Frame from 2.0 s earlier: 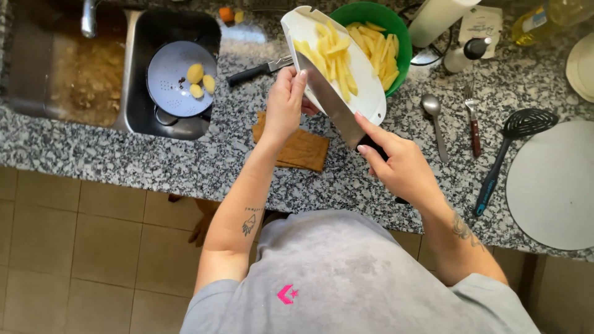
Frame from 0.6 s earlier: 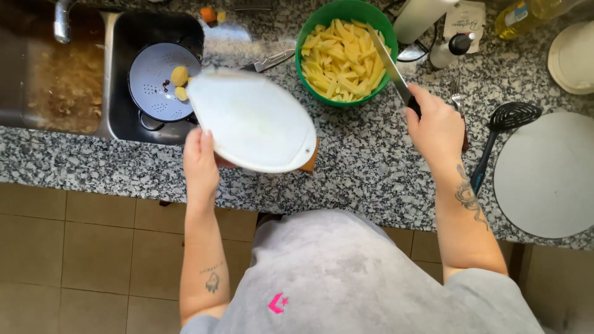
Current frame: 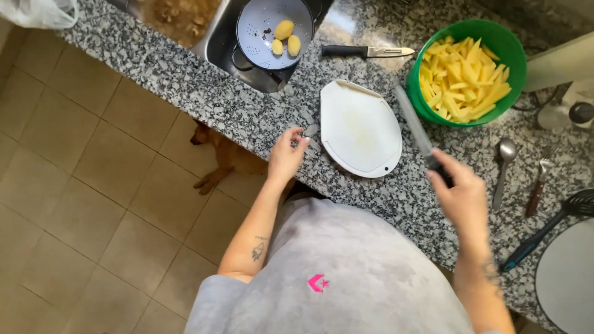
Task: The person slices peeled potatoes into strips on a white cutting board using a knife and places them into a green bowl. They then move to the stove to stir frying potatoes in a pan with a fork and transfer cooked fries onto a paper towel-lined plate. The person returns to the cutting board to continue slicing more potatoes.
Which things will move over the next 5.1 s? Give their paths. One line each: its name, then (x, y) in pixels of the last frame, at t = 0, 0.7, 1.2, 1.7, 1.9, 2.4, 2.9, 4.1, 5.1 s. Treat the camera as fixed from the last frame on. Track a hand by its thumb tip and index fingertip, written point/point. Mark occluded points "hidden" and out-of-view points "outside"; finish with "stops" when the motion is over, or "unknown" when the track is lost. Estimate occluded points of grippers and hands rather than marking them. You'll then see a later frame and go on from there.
large black-handled knife: (422, 141) (402, 164) (400, 164) (398, 163) (402, 169) (400, 176) stops
peeled potato: (293, 45) (295, 50) (288, 31) (354, 130) (359, 126) (357, 132) stops
wooden-handled fork: (538, 186) (538, 186) (538, 186) (538, 186) (538, 186) (538, 186) (553, 213) outside outside
left hand: (309, 139)/(301, 131) (291, 49)/(302, 41) (298, 38)/(292, 23) (357, 137)/(374, 127) (365, 141)/(387, 116) (464, 240)/(455, 237) (508, 282)/(503, 278) outside outside
right hand: (428, 175)/(434, 152) (405, 189)/(413, 183) (407, 200)/(412, 197) (410, 206)/(412, 173) (414, 204)/(426, 188) (528, 255)/(535, 249) (546, 239)/(545, 239) outside outside

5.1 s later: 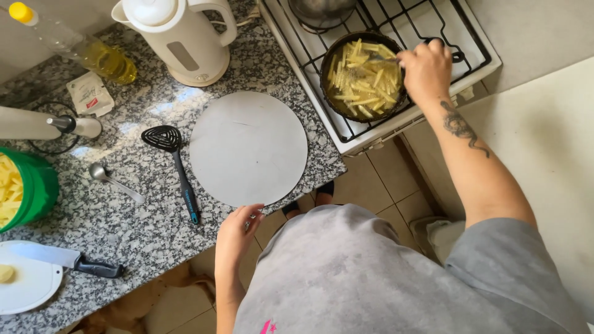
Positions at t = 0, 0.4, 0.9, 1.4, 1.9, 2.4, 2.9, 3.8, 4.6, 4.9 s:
wooden-handled fork: (388, 59) (377, 55) (396, 63) (367, 77) (395, 74) (388, 67) (393, 92) (395, 92) (443, 89) (398, 84)
right hand: (401, 62)/(400, 53) (376, 60)/(380, 49) (411, 64)/(407, 55) (376, 87)/(372, 69) (405, 71)/(401, 64) (402, 66)/(400, 59) (398, 89)/(398, 87) (406, 93)/(406, 92) (463, 96)/(460, 90) (406, 87)/(409, 81)

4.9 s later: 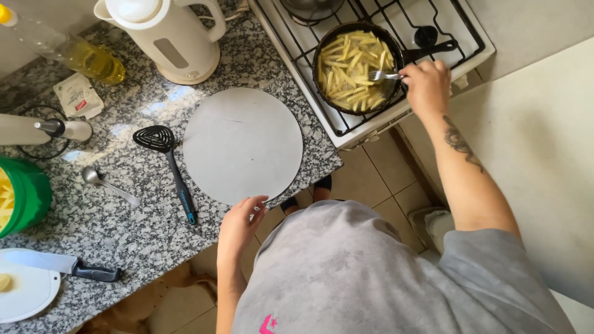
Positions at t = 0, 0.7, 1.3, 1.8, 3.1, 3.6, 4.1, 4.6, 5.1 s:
wooden-handled fork: (392, 76) (378, 74) (400, 64) (447, 23) outside outside outside outside outside
left hand: (265, 211)/(267, 200) (265, 211)/(267, 201) (264, 211)/(267, 200) (262, 210)/(265, 201) (325, 166)/(321, 158) (325, 172)/(321, 162) (324, 175)/(320, 165) (323, 177)/(319, 167) (323, 171)/(319, 163)
right hand: (400, 79)/(403, 73) (389, 77)/(389, 69) (415, 74)/(413, 67) (465, 39)/(461, 24) outside outside outside outside outside

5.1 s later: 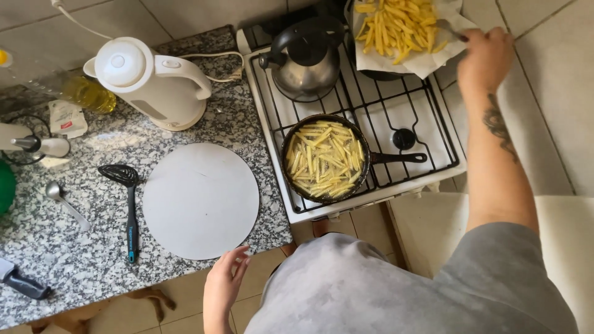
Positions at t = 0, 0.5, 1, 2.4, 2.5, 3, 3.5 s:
wooden-handled fork: (455, 33) (442, 8) (464, 29) (426, 48) (440, 54) (469, 34) (431, 28)
left hand: (248, 260)/(249, 249) (253, 255)/(254, 242) (255, 251)/(256, 239) (250, 258)/(252, 246) stops
right hand: (481, 50)/(467, 30) (452, 18)/(445, 7) (488, 40)/(478, 29) (446, 56)/(439, 46) (457, 62)/(450, 50) (450, 44)/(466, 50) (426, 44)/(433, 37)

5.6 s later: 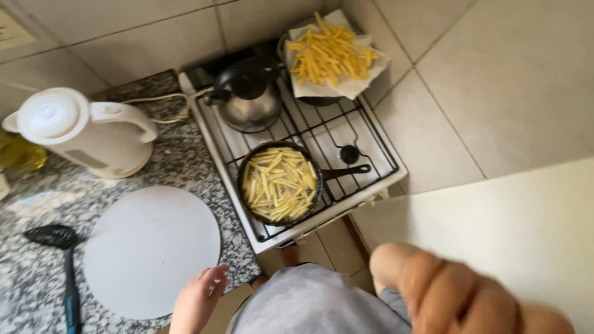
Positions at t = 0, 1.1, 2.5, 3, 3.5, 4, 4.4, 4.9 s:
wooden-handled fork: hidden (418, 67) (362, 48) (376, 45) (377, 85) (379, 162) hidden hidden
pinch of cooked fries: hidden hidden hidden (365, 52) (349, 89) (323, 152) outside hidden
left hand: (227, 280)/(229, 269) (217, 295)/(218, 283) (226, 293)/(225, 282) (227, 294)/(226, 282) (229, 301)/(228, 288) outside/(169, 333) outside outside
right hand: (454, 266)/(444, 317) (389, 93)/(403, 87) (357, 71)/(362, 65) (363, 66)/(371, 61) unknown

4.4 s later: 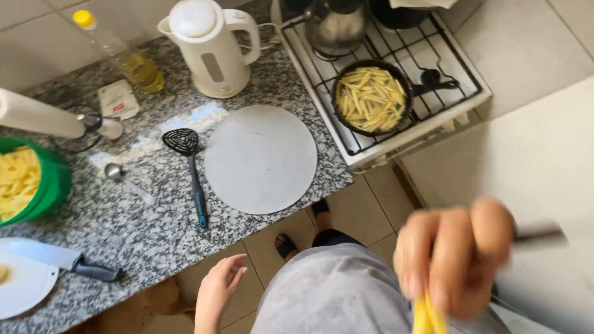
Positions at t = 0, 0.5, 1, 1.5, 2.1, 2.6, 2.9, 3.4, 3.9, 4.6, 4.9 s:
large black-handled knife: (67, 260) (67, 260) (67, 260) (67, 260) (67, 260) (67, 260) (67, 260) (52, 252) (25, 261) (15, 262) (20, 261)
wooden-handled fork: (536, 235) outside (512, 92) (276, 115) (261, 131) (261, 131) hidden hidden hidden hidden hidden
left hand: (244, 270)/(246, 259) (246, 264)/(248, 252) (262, 234)/(262, 223) (268, 238)/(266, 230) outside outside outside outside outside outside outside
right hand: (471, 275)/(478, 256) outside (458, 115)/(471, 117) (288, 129)/(286, 123) (248, 210)/(239, 194) (135, 287)/(111, 266) (84, 278)/(67, 263) (54, 278)/(41, 258) (9, 281)/(24, 279) outside/(9, 274) (7, 275)/(17, 271)

